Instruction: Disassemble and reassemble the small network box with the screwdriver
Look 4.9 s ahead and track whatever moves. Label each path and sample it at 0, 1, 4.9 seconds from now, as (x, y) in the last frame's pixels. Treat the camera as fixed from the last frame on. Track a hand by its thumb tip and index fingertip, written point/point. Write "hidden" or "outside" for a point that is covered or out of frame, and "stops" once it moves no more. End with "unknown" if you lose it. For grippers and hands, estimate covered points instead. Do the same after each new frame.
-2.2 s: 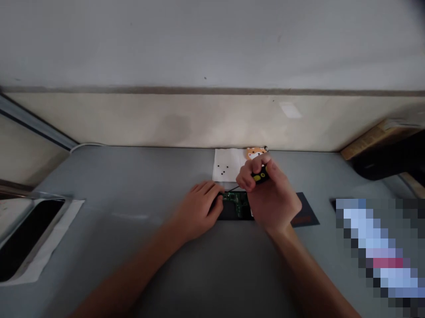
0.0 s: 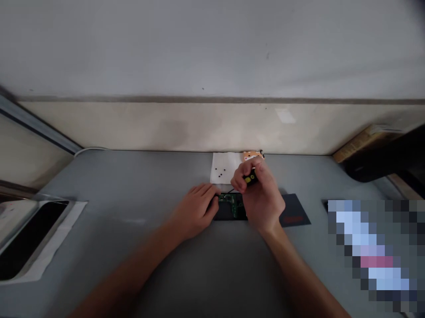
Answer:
green circuit board: (233, 204) (233, 204) (248, 255)
left hand: (216, 197)/(222, 199) (216, 197)/(222, 198) (245, 265)/(269, 246)

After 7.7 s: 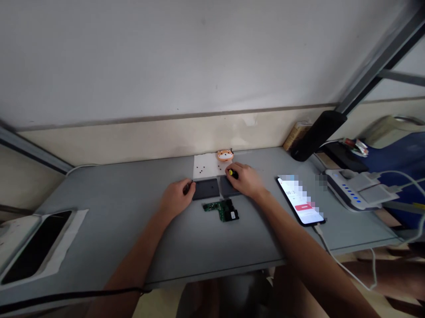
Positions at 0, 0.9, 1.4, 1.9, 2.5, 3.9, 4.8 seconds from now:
black and yellow screwdriver: (234, 174) (236, 172) (239, 172) (240, 171) (237, 207) (219, 190) (265, 158)
green circuit board: (222, 209) (222, 209) (222, 209) (222, 209) (222, 211) (208, 186) (212, 188)
left hand: (194, 183)/(191, 192) (189, 182)/(190, 190) (191, 182)/(194, 180) (189, 182)/(194, 181) (185, 181)/(190, 180) (190, 186)/(194, 184) (196, 182)/(199, 176)
right hand: (229, 172)/(225, 173) (231, 170)/(228, 172) (232, 169)/(229, 170) (232, 170)/(229, 171) (225, 205)/(224, 205) (210, 197)/(210, 189) (278, 138)/(266, 151)

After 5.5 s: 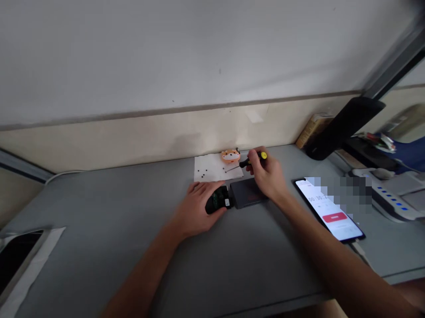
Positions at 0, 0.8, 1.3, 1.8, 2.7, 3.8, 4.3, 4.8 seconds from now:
black and yellow screwdriver: (246, 163) (250, 164) (247, 168) (246, 173) (240, 176) (240, 168) (243, 170) (246, 171)
left hand: (221, 206)/(225, 183) (210, 187)/(212, 183) (212, 186)/(215, 187) (220, 204)/(218, 180) (220, 206)/(221, 193) (220, 206)/(223, 198) stops
right hand: (248, 149)/(248, 160) (261, 139)/(255, 159) (256, 143)/(251, 162) (248, 152)/(248, 168) (236, 161)/(240, 173) (232, 155)/(236, 169) (236, 154)/(240, 167) (240, 155)/(246, 170)

